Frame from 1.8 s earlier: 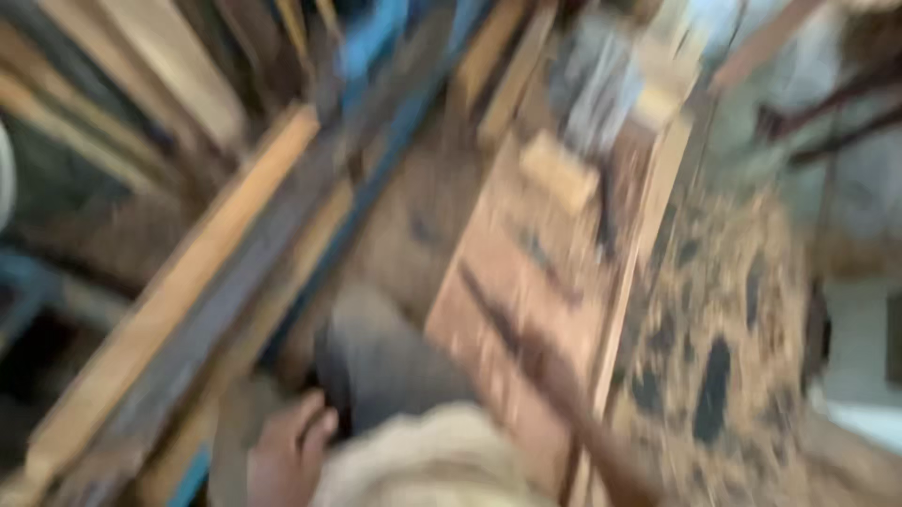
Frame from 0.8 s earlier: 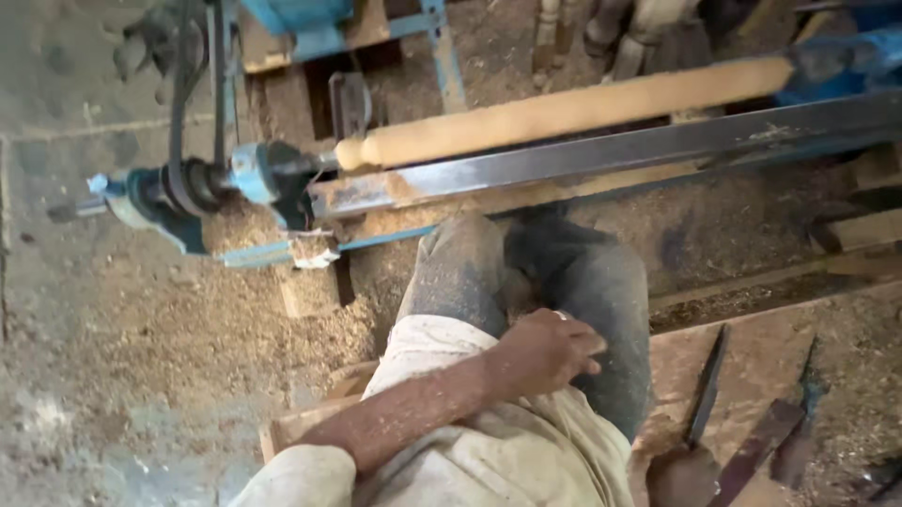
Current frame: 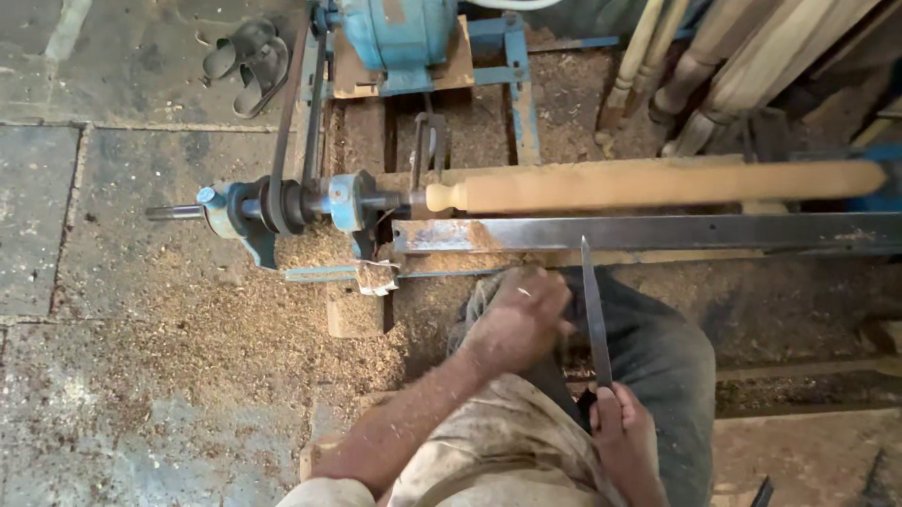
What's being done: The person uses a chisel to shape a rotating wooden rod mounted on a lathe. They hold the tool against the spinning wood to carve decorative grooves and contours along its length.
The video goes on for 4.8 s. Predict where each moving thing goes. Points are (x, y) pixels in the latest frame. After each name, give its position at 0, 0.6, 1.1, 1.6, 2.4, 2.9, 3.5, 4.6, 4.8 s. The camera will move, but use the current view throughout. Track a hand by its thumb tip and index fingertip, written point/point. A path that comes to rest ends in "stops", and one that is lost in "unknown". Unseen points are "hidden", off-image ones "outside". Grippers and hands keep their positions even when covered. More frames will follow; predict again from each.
pointed flat steel chisel: (596, 327) (542, 325) (538, 320) (538, 315) (544, 316) (548, 315) stops
left hand: (565, 337)/(558, 303) (476, 286)/(536, 274) (520, 269)/(536, 252) (520, 266)/(533, 249) (519, 272)/(541, 252) (611, 261)/(639, 243) (526, 262)/(547, 243) stops
right hand: (606, 391)/(595, 394) (552, 371)/(541, 372) (543, 374)/(545, 346) (543, 367)/(547, 338) (541, 369)/(550, 346) (605, 373)/(612, 346) (554, 364)/(559, 336) (567, 361)/(568, 334) (559, 365)/(563, 335)

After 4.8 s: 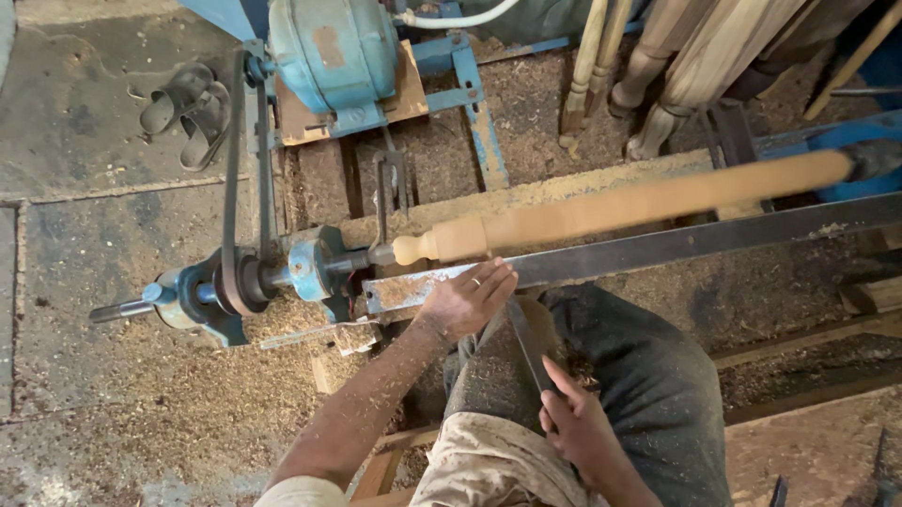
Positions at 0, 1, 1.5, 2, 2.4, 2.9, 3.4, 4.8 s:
pointed flat steel chisel: (528, 344) (638, 334) (692, 311) (693, 309) (693, 311) (683, 319) (652, 323) (591, 335)
left hand: (496, 297)/(509, 275) (621, 292)/(654, 271) (666, 270)/(701, 249) (665, 269)/(700, 246) (662, 270)/(696, 246) (657, 275)/(684, 251) (622, 279)/(651, 255) (557, 294)/(584, 269)
right hand: (543, 399)/(544, 362) (639, 395)/(638, 364) (701, 376)/(690, 346) (706, 367)/(695, 345) (705, 369)/(692, 337) (695, 371)/(685, 341) (663, 379)/(654, 348) (602, 388)/(599, 353)

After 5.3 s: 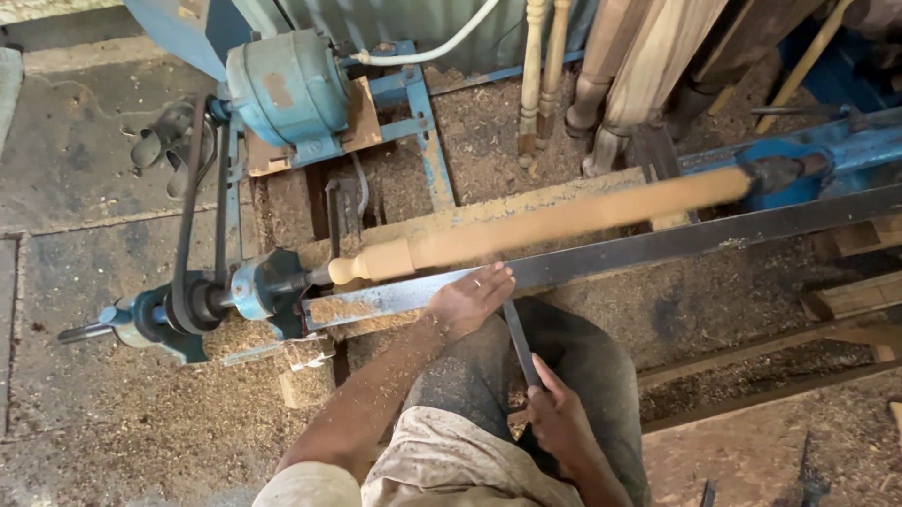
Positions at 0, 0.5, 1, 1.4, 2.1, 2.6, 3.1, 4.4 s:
pointed flat steel chisel: (520, 342) (502, 344) (494, 346) (489, 346) (454, 379) (513, 349) (498, 338) (499, 338)
left hand: (489, 305)/(510, 281) (471, 308)/(490, 283) (461, 308)/(479, 284) (454, 306)/(468, 283) (471, 418)/(483, 374) (490, 335)/(504, 313) (473, 304)/(501, 285) (477, 304)/(502, 280)
right hand: (530, 391)/(528, 360) (514, 394)/(514, 360) (506, 394)/(505, 360) (504, 392)/(503, 359) (501, 417)/(493, 376) (514, 399)/(514, 391) (500, 387)/(506, 356) (503, 384)/(511, 355)

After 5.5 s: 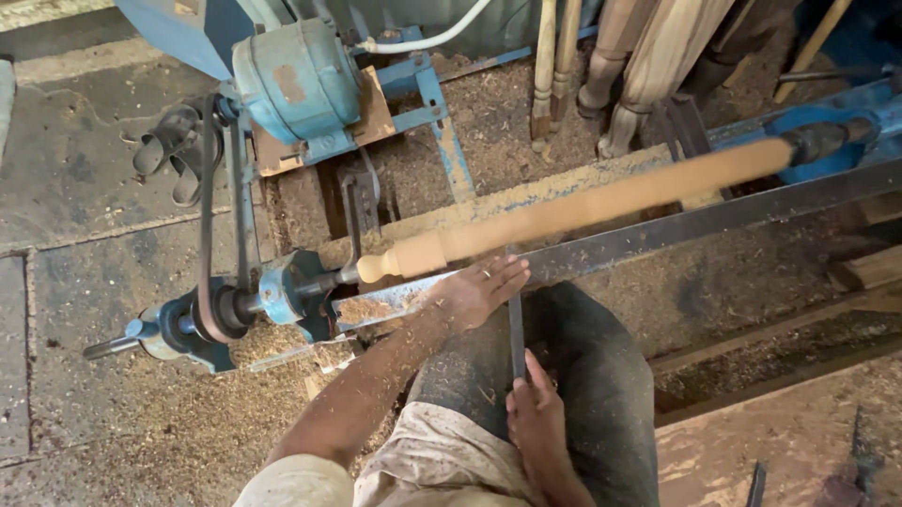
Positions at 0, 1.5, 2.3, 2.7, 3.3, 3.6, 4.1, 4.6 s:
pointed flat steel chisel: (517, 335) hidden (514, 319) (515, 317) (515, 319) (503, 326) (659, 345) (506, 334)
left hand: (494, 299)/(524, 272) (567, 280)/(596, 259) (476, 295)/(495, 270) (483, 291)/(493, 268) (478, 294)/(495, 268) (478, 297)/(504, 271) (597, 353)/(584, 351) (483, 303)/(503, 281)
right hand: (515, 383)/(521, 355) (585, 347)/(587, 327) (533, 361)/(534, 335) (543, 362)/(537, 333) (539, 364)/(536, 337) (511, 382)/(512, 357) (636, 383)/(659, 361) (522, 391)/(518, 367)

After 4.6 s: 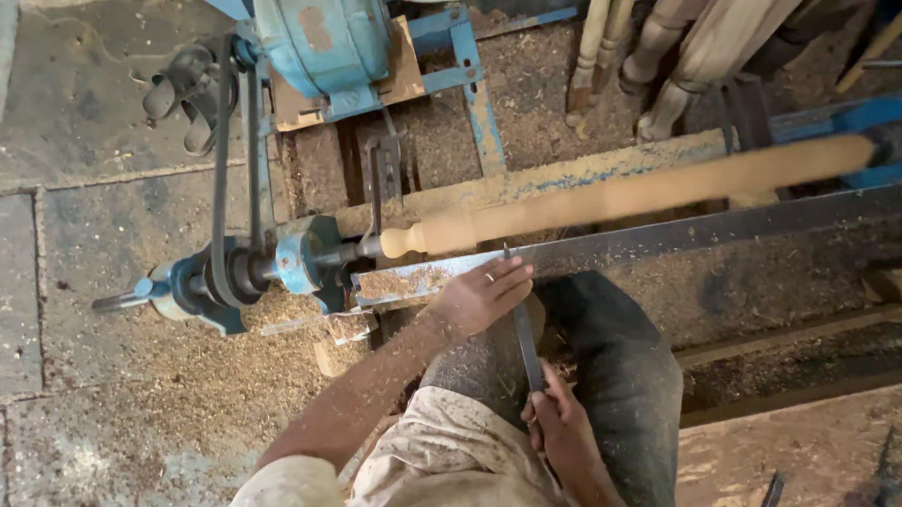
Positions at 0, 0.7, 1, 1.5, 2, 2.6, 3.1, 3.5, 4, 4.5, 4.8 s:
pointed flat steel chisel: (526, 338) (529, 331) (526, 333) (531, 331) (534, 329) (527, 327) (530, 335) (530, 332) (541, 325) (541, 326) (538, 336)
right hand: (537, 400)/(534, 371) (537, 389)/(543, 356) (532, 390)/(539, 361) (544, 384)/(545, 354) (550, 381)/(547, 348) (541, 380)/(542, 348) (536, 380)/(539, 344) (539, 386)/(543, 352) (556, 382)/(557, 349) (556, 381)/(555, 347) (551, 390)/(549, 352)

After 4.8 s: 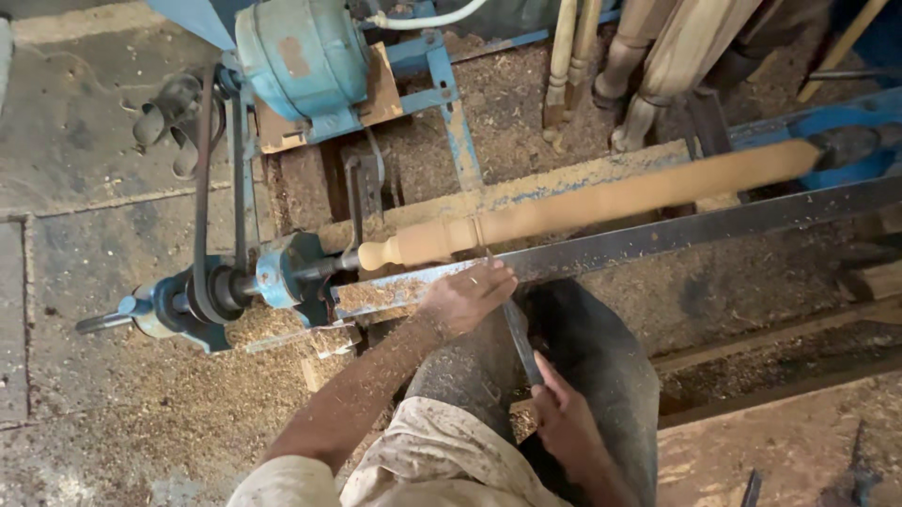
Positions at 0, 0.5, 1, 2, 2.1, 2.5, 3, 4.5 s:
right hand: (533, 387)/(531, 351) (519, 387)/(526, 353) (531, 386)/(534, 352) (541, 385)/(545, 341) (537, 383)/(541, 354) (516, 387)/(522, 352) (510, 386)/(518, 353) (530, 374)/(530, 341)

